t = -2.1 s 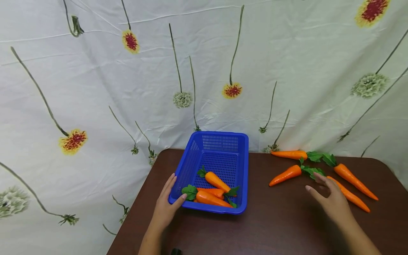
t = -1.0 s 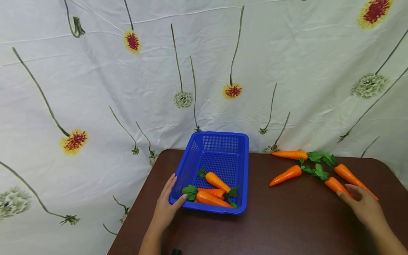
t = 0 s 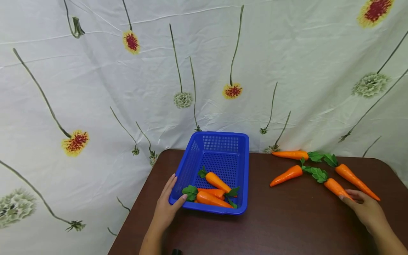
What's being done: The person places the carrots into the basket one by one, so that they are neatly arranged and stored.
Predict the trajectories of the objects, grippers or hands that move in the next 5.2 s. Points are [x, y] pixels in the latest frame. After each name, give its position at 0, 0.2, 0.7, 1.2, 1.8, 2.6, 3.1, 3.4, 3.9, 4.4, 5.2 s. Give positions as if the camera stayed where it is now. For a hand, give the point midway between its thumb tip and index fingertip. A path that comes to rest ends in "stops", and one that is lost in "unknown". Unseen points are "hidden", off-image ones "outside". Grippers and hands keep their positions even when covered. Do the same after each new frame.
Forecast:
orange toy carrot with green leaves: [339, 191] [340, 190] [334, 187] [321, 182] [303, 179] [258, 184] [238, 189] [225, 186] [213, 187] [216, 185] [216, 185]
right hand: [334, 191] [336, 190] [330, 187] [316, 182] [294, 179] [252, 185] [230, 188] [219, 188] [207, 187] [209, 181] [227, 174]

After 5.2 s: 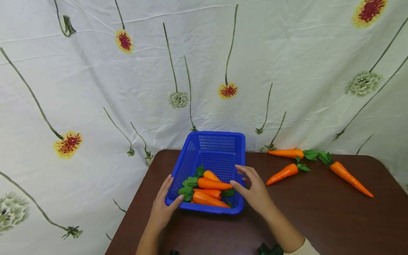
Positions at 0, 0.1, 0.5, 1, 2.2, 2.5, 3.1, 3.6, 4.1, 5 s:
orange toy carrot with green leaves: [349, 177] [349, 177] [349, 177] [349, 177] [349, 177] [349, 177] [348, 177] [347, 178] [347, 175] [330, 170]
right hand: [224, 174] [228, 172] [246, 167] [277, 163] [347, 173] [349, 175] [348, 179] [348, 183] [349, 181] [331, 177]

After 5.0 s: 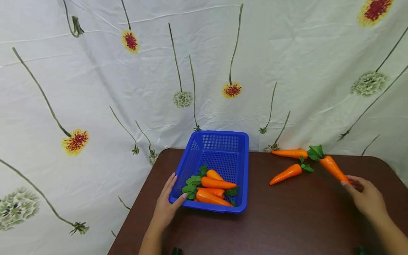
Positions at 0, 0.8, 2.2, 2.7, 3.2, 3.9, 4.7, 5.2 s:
orange toy carrot with green leaves: [335, 169] [309, 168] [257, 177] [238, 177] [219, 179] [214, 182] [217, 187] [217, 187]
right hand: [336, 178] [309, 176] [257, 182] [237, 182] [218, 184] [212, 182] [217, 180] [235, 173]

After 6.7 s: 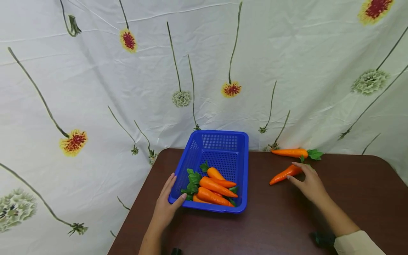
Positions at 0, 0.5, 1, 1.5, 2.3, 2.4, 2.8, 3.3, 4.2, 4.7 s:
orange toy carrot with green leaves: [287, 174] [286, 174] [285, 167] [284, 168] [286, 165] [285, 165] [280, 163] [271, 162] [245, 167] [228, 168]
right hand: [281, 169] [282, 168] [284, 168] [284, 171] [284, 169] [283, 169] [280, 167] [270, 166] [244, 170] [229, 172]

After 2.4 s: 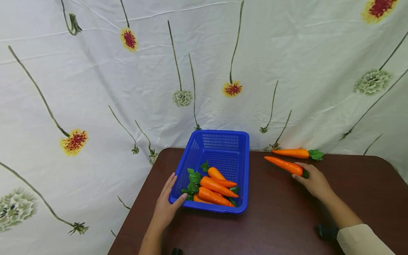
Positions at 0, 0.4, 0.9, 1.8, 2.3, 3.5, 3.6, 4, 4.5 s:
orange toy carrot with green leaves: [286, 166] [282, 163] [272, 163] [246, 167] [229, 168] [207, 198] stops
right hand: [284, 169] [281, 167] [271, 166] [245, 170] [230, 172] [211, 181] [211, 180] [223, 174] [242, 167]

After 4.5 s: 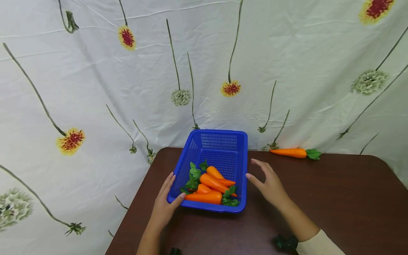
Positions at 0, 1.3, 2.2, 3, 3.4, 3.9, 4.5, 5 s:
orange toy carrot with green leaves: [290, 152] [290, 152] [291, 152] [291, 156] [290, 156] [290, 155] [285, 154] [273, 158]
right hand: [241, 167] [279, 152] [291, 151] [292, 156] [291, 158] [290, 158] [286, 158] [275, 162]

